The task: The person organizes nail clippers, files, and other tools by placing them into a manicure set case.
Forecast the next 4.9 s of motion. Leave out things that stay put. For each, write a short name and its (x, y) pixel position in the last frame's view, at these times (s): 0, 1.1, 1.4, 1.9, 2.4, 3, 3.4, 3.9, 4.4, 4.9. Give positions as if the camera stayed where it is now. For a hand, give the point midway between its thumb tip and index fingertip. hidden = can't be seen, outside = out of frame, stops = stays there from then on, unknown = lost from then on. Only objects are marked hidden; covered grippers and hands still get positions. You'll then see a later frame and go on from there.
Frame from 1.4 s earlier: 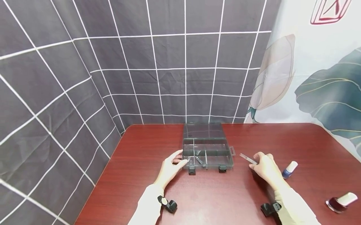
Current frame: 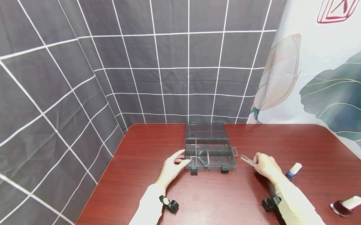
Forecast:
slim metal nail file: (249, 161) (247, 157) (245, 155) (236, 152) (224, 153) (217, 156) (216, 165) (216, 165) hidden hidden
right hand: (260, 166) (257, 163) (255, 161) (247, 158) (235, 157) (227, 160) (227, 160) (229, 158) (243, 165) (255, 169)

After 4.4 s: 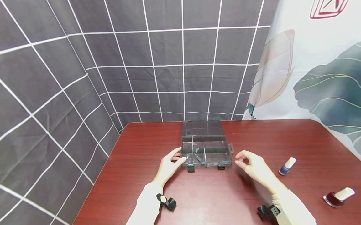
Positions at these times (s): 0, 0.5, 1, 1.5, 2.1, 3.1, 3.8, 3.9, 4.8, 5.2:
blue nail polish bottle with white cap: (287, 166) (287, 166) (287, 166) (287, 166) (287, 166) (287, 165) (281, 161) (279, 160) (258, 153) (248, 149)
right hand: (239, 161) (251, 165) (262, 169) (278, 176) (296, 172) (285, 169) (279, 165) (277, 165) (260, 158) (251, 155)

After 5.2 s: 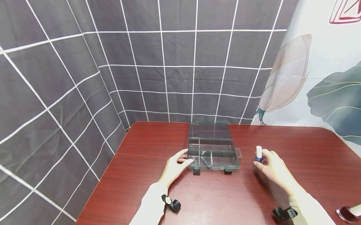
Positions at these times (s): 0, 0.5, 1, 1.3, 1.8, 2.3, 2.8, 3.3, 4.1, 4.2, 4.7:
blue nail polish bottle with white cap: (259, 155) (248, 149) (237, 145) (230, 145) (220, 143) (215, 142) (212, 144) (208, 150) (210, 151) stops
right hand: (260, 161) (249, 155) (239, 151) (232, 150) (223, 148) (218, 146) (216, 148) (216, 150) (223, 149) (226, 149) (237, 155)

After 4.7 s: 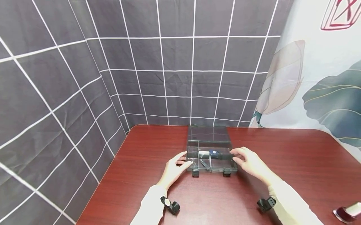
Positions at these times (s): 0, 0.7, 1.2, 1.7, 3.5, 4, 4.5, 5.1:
dark red nail polish bottle with white cap: (348, 213) (348, 213) (348, 213) (348, 213) (348, 213) hidden hidden (317, 187)
right hand: (235, 157) (251, 170) (263, 182) (276, 192) unknown

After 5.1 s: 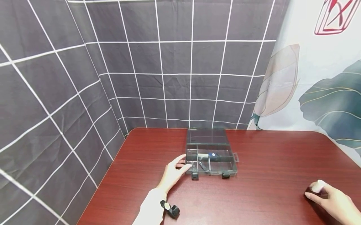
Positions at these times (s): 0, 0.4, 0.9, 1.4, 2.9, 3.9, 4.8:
dark red nail polish bottle with white cap: (315, 188) (302, 182) (286, 172) (270, 164) (227, 146) (218, 151) (220, 153)
right hand: (313, 193) (300, 187) (284, 178) (269, 169) (230, 152) (224, 152) (233, 143)

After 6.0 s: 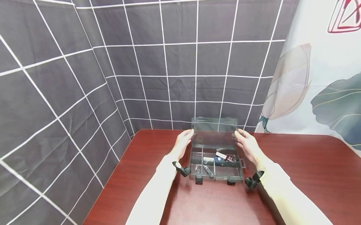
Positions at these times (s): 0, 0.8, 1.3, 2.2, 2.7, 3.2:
translucent gray compartment case with hinged lid: (214, 154) (216, 159) (217, 164) stops
left hand: (196, 131) (199, 133) (201, 150) (198, 173) (200, 171) (204, 171)
right hand: (239, 131) (241, 135) (240, 153) (236, 175) (237, 172) (233, 173)

